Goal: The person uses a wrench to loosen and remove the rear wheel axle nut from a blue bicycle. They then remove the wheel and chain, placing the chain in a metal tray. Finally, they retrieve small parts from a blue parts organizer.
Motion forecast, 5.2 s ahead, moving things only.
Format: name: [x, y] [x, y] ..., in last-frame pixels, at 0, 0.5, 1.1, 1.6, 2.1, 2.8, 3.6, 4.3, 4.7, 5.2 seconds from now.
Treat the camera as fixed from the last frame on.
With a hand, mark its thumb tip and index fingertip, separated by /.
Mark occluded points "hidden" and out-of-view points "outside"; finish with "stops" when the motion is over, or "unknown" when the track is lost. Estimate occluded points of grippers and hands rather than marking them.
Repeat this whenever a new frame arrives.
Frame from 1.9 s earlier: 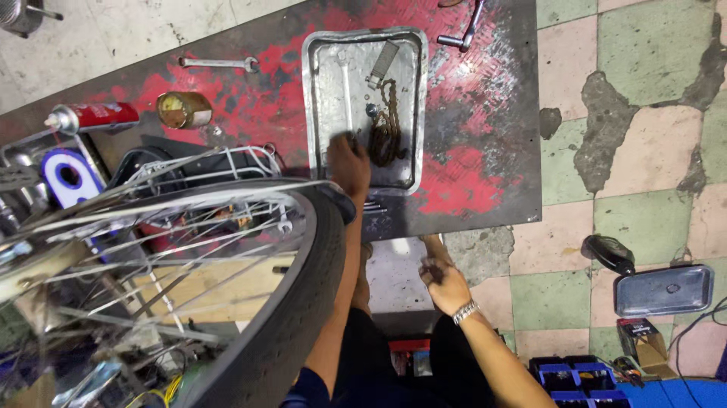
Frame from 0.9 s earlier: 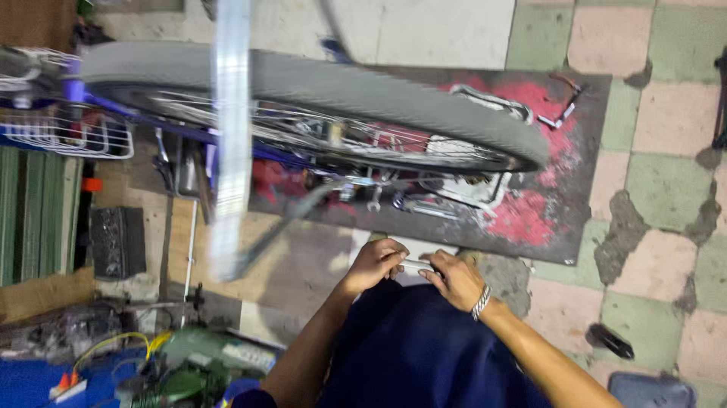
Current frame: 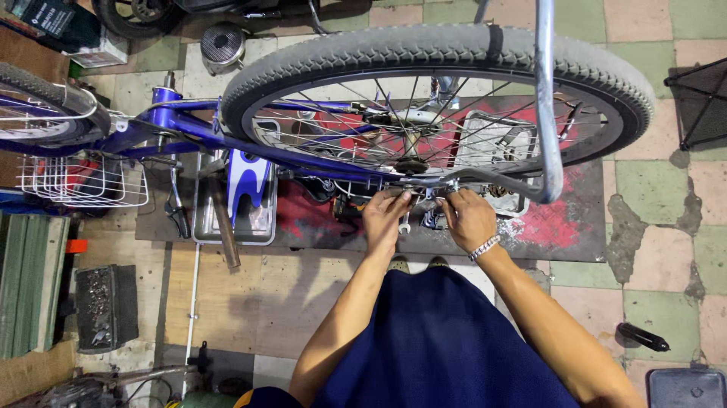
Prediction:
silver combination wrench: [433, 198] [415, 202] [358, 197] [406, 196] [384, 198] [420, 195] [359, 199] [419, 198] [417, 195] [358, 202]
left hand: [406, 195]/[403, 191] [392, 191]/[387, 188] [377, 167]/[377, 160] [390, 182]/[380, 170] [390, 181]/[381, 171] [388, 180]/[378, 173] [380, 174]/[378, 171] [381, 176]/[383, 168] stops
right hand: [440, 201]/[449, 202] [413, 205]/[413, 205] [366, 192]/[364, 189] [406, 206]/[416, 204] [383, 195]/[379, 198] [417, 203]/[426, 200] [382, 189]/[366, 197] [418, 207]/[425, 206] [419, 200]/[426, 193] [369, 193]/[362, 195]

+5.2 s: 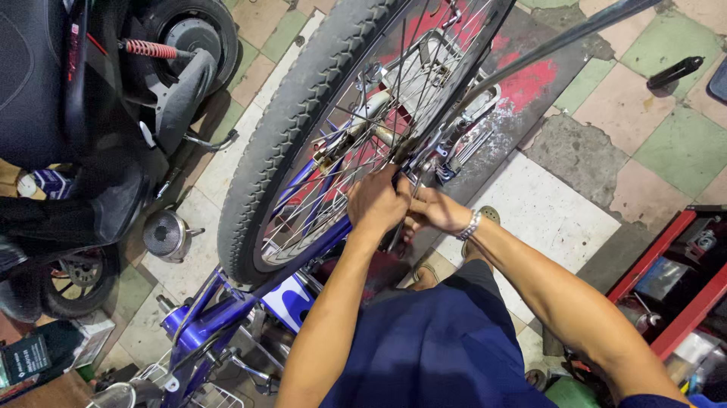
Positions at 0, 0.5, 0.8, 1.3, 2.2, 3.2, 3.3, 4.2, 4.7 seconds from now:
silver combination wrench: [403, 218] [405, 215] [417, 210] [446, 169] [413, 188] [453, 169] [455, 161] [453, 158] [443, 161]
right hand: [402, 202]/[398, 210] [416, 200]/[400, 208] [420, 206]/[407, 214] [446, 176]/[453, 168] [416, 186]/[405, 206] [449, 172]/[467, 171] [450, 170]/[468, 160] [449, 163]/[462, 148] [448, 162]/[460, 158]

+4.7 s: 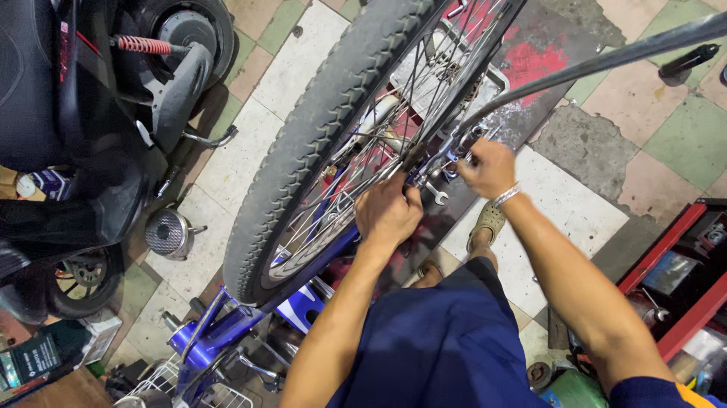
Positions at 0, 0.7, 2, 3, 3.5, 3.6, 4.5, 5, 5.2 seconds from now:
silver combination wrench: [452, 164] [422, 206] hidden [416, 214] [450, 190] [464, 173] hidden hidden hidden
left hand: [410, 187]/[403, 184] [409, 189]/[402, 181] [415, 191]/[404, 182] [413, 188]/[401, 186] [413, 186]/[402, 186] [412, 185]/[402, 182] [436, 215]/[433, 214] [428, 260]/[429, 258] [432, 231]/[431, 227]
right hand: [457, 165]/[469, 161] [424, 204]/[404, 226] [425, 197]/[401, 201] [415, 217]/[397, 227] [459, 193]/[466, 192] [465, 178]/[481, 172] [476, 159]/[477, 142] [467, 176]/[466, 159] [474, 175]/[473, 159]

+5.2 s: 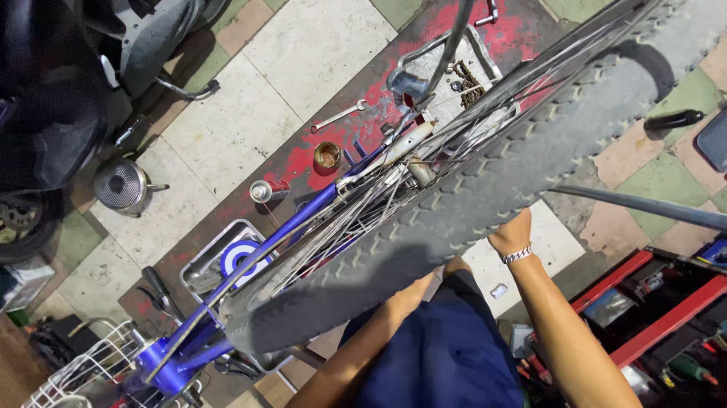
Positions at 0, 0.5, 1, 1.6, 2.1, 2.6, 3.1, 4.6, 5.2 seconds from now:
silver combination wrench: hidden [495, 206] [410, 247] hidden hidden hidden hidden [582, 197] [578, 109]
left hand: [428, 263]/[426, 256] [452, 235]/[449, 232] [426, 260]/[414, 253] [409, 250]/[410, 243] [431, 230]/[427, 220] [419, 218]/[416, 212] [428, 238]/[425, 235] [522, 229]/[516, 221] [584, 156]/[574, 157]
right hand: [479, 214]/[482, 198] [480, 204]/[488, 202] [416, 249]/[415, 259] [513, 213]/[511, 245] [479, 159]/[491, 183] [487, 169]/[494, 188] [492, 186]/[497, 200] [587, 202]/[575, 207] [573, 113]/[566, 120]

